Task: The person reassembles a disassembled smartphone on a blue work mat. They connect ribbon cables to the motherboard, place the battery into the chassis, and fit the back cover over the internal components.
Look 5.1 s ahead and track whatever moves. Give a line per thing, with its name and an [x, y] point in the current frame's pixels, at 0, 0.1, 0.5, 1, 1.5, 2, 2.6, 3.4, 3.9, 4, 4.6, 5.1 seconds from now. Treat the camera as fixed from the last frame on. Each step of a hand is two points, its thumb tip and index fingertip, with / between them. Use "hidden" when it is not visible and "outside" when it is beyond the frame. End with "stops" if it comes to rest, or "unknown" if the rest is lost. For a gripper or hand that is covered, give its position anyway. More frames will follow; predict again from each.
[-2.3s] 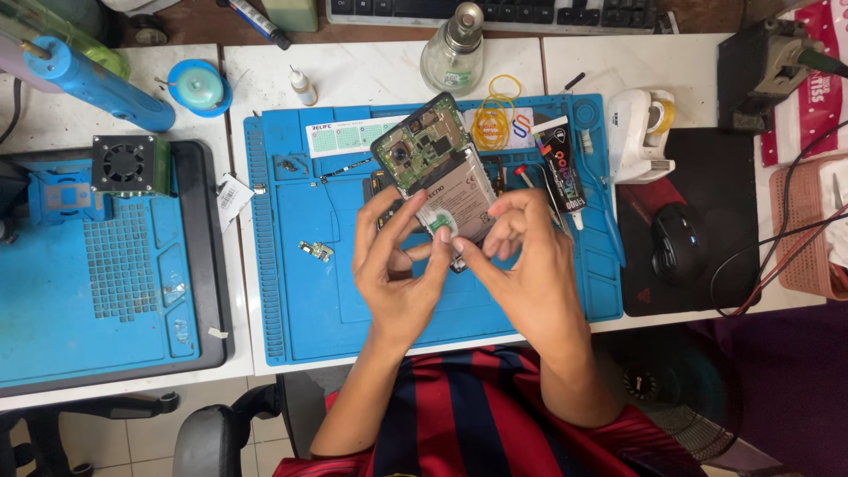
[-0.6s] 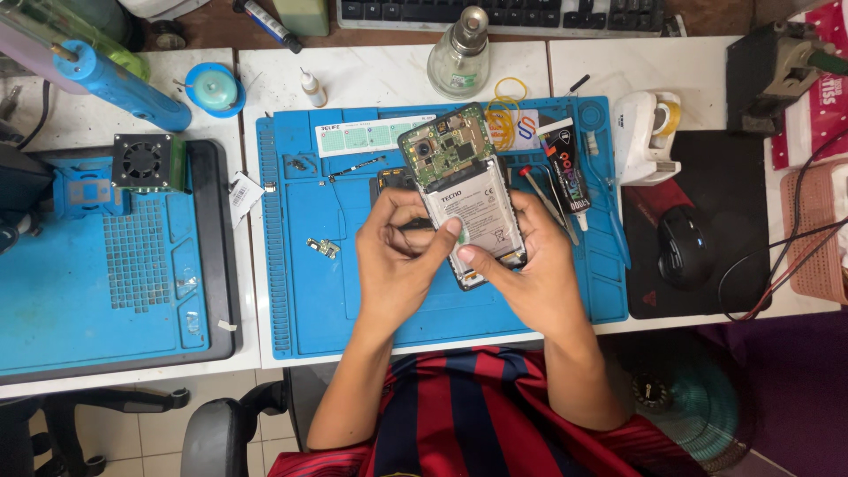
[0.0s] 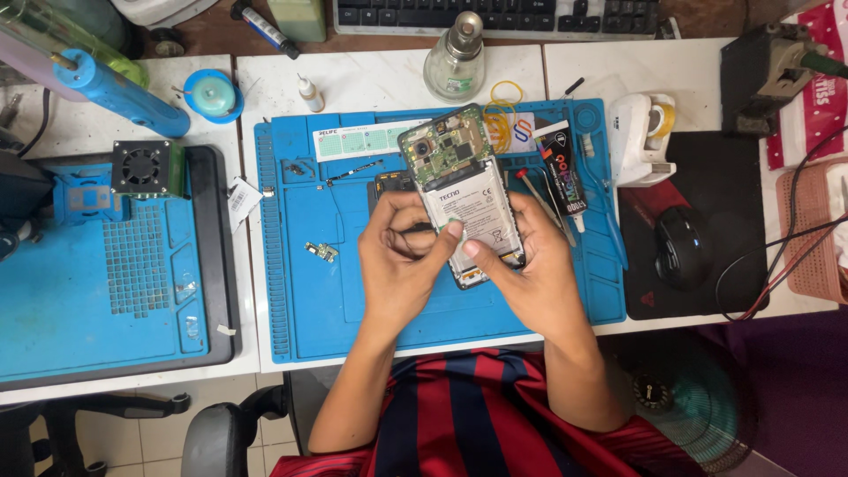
open smartphone chassis with battery: [461, 193] [461, 194] [455, 200] [467, 190] [476, 198] [473, 201] [465, 193] [464, 189] [444, 203] [439, 206] [448, 201] [455, 197]
left hand: [455, 224]/[433, 199] [453, 222]/[430, 206] [439, 217]/[428, 211] [455, 232]/[438, 184] [465, 258]/[436, 180] [461, 257]/[432, 180] [445, 254]/[421, 179] [445, 262]/[417, 177] [415, 212]/[410, 219] [412, 208]/[408, 224] [431, 222]/[418, 217] [440, 228]/[427, 195]
right hand: [469, 244]/[480, 199] [468, 248]/[482, 201] [460, 252]/[475, 209] [467, 246]/[487, 194] [515, 205]/[494, 213] [502, 190]/[487, 206] [489, 249]/[485, 180] [491, 241]/[497, 174] [477, 255]/[477, 188] [474, 257]/[474, 189] [479, 251]/[482, 186] [481, 245]/[490, 180]

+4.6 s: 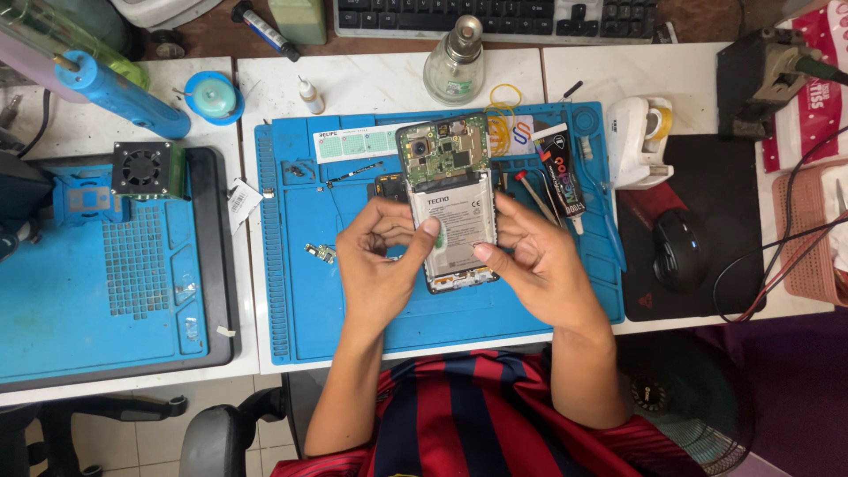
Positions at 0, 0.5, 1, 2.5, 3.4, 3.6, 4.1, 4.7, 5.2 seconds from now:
open smartphone chassis with battery: [449, 203] [456, 198] [457, 198] [460, 197] [448, 207] [455, 200] [462, 197] [438, 224] [458, 228]
left hand: [433, 223]/[420, 218] [442, 229]/[428, 196] [444, 250]/[428, 191] [452, 250]/[436, 194] [416, 201]/[425, 230] [430, 216]/[437, 211] [436, 217]/[435, 192] [408, 199]/[406, 201] [434, 213]/[429, 209]
right hand: [480, 253]/[483, 188] [481, 246]/[491, 183] [481, 246]/[486, 187] [484, 244]/[493, 184] [475, 254]/[479, 191] [480, 245]/[488, 186] [481, 240]/[489, 186] [467, 251]/[462, 219] [474, 210]/[468, 215]

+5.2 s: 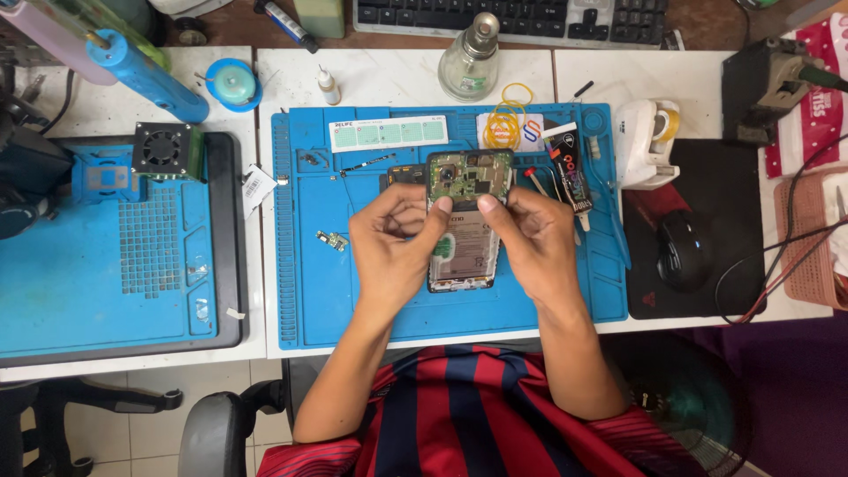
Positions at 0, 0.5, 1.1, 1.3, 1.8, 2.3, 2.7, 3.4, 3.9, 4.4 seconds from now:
open smartphone chassis with battery: [466, 220] [447, 202] [432, 270] [430, 271] [441, 276] stops
left hand: [444, 203]/[440, 199] [396, 241]/[392, 225] [352, 281]/[340, 229] [381, 319]/[379, 240] [397, 310]/[391, 291] [401, 308]/[396, 296] [403, 302]/[400, 296] [402, 300]/[401, 291] [398, 311]/[383, 257] [392, 314]/[371, 230]
right hand: [484, 202]/[477, 207] [454, 256]/[457, 168] [447, 310]/[427, 245] [445, 312]/[429, 258] [418, 259]/[408, 255] [412, 266]/[413, 259] [414, 267]/[416, 261] [414, 268]/[414, 261] [417, 265]/[416, 265] [404, 266]/[400, 258]

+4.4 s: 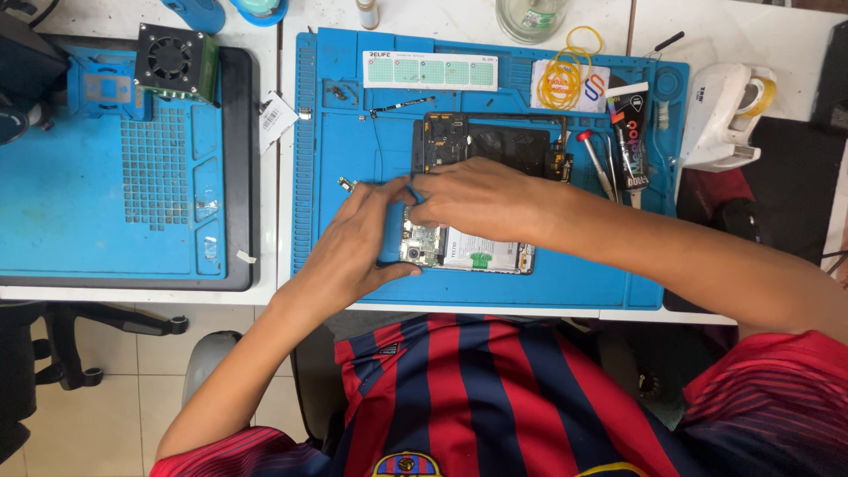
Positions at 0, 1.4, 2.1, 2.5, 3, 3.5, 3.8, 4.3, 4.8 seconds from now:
small green circuit board: [350, 186] [420, 186] [524, 184] [536, 181] [537, 176] [555, 195] [554, 230] [541, 232] [538, 235]
left hand: [415, 275]/[404, 182] [421, 194]/[410, 180] [512, 181]/[514, 179] [516, 207]/[519, 159] [513, 192]/[512, 169] [526, 235]/[524, 196] [500, 275]/[532, 183] [499, 278]/[531, 197] [500, 278]/[532, 198]
right hand: [434, 226]/[430, 217] [498, 238]/[502, 219] [530, 199]/[540, 172] [550, 186]/[558, 172] [550, 193]/[558, 174] [573, 197]/[571, 189] [564, 224]/[557, 212] [547, 229]/[543, 215] [544, 232]/[542, 220]

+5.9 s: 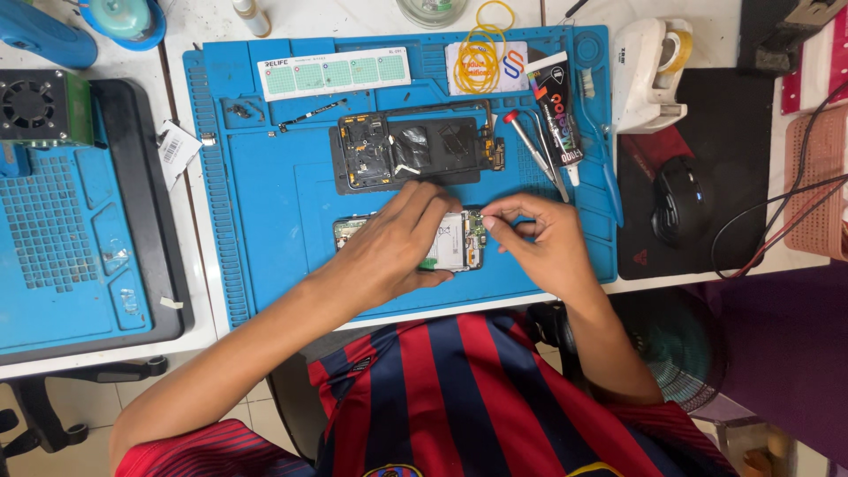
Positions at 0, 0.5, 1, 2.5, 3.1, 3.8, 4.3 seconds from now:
open smartphone chassis with battery: [408, 244] [408, 244] [408, 244] [408, 235] [407, 241] [444, 235] [513, 234]
small green circuit board: [474, 227] [473, 226] [475, 226] [474, 207] [466, 210] [499, 188] [560, 198]
left hand: [443, 283]/[454, 211] [446, 285]/[452, 215] [446, 282]/[453, 213] [455, 262]/[457, 189] [457, 233]/[450, 186] [485, 195]/[480, 183] [552, 198]/[550, 191]
right hand: [489, 222]/[484, 214] [484, 222]/[479, 214] [484, 223]/[483, 210] [481, 218]/[488, 197] [480, 220]/[494, 207] [516, 205]/[531, 195] [569, 219]/[578, 208]

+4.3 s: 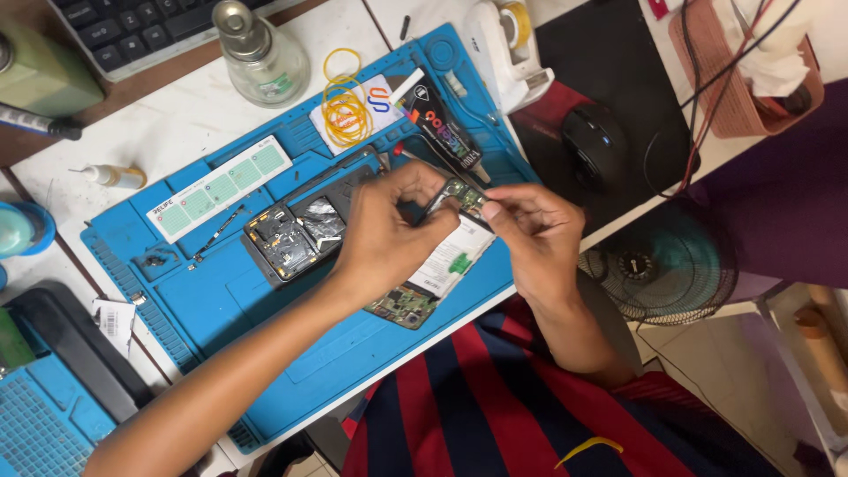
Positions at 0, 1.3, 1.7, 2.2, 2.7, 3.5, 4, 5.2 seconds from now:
open smartphone chassis with battery: [436, 254] [481, 270] [399, 309] [316, 360] [290, 380] [273, 378] [273, 375] [262, 360]
small green circuit board: [465, 197] [502, 210] [418, 252] [319, 304] [270, 327] [245, 344] [244, 348] [251, 348]
left hand: [453, 206]/[449, 200] [493, 223]/[495, 216] [404, 267]/[407, 261] [307, 318]/[308, 313] [259, 341]/[259, 334] [246, 357]/[239, 348] [243, 358]/[236, 358] [245, 368]/[221, 363]
right hand: [487, 208]/[490, 194] [521, 220]/[524, 205] [440, 261]/[445, 247] [346, 304]/[345, 296] [297, 322]/[291, 309] [263, 338]/[256, 327] [260, 344]/[254, 329] [275, 346]/[261, 308]

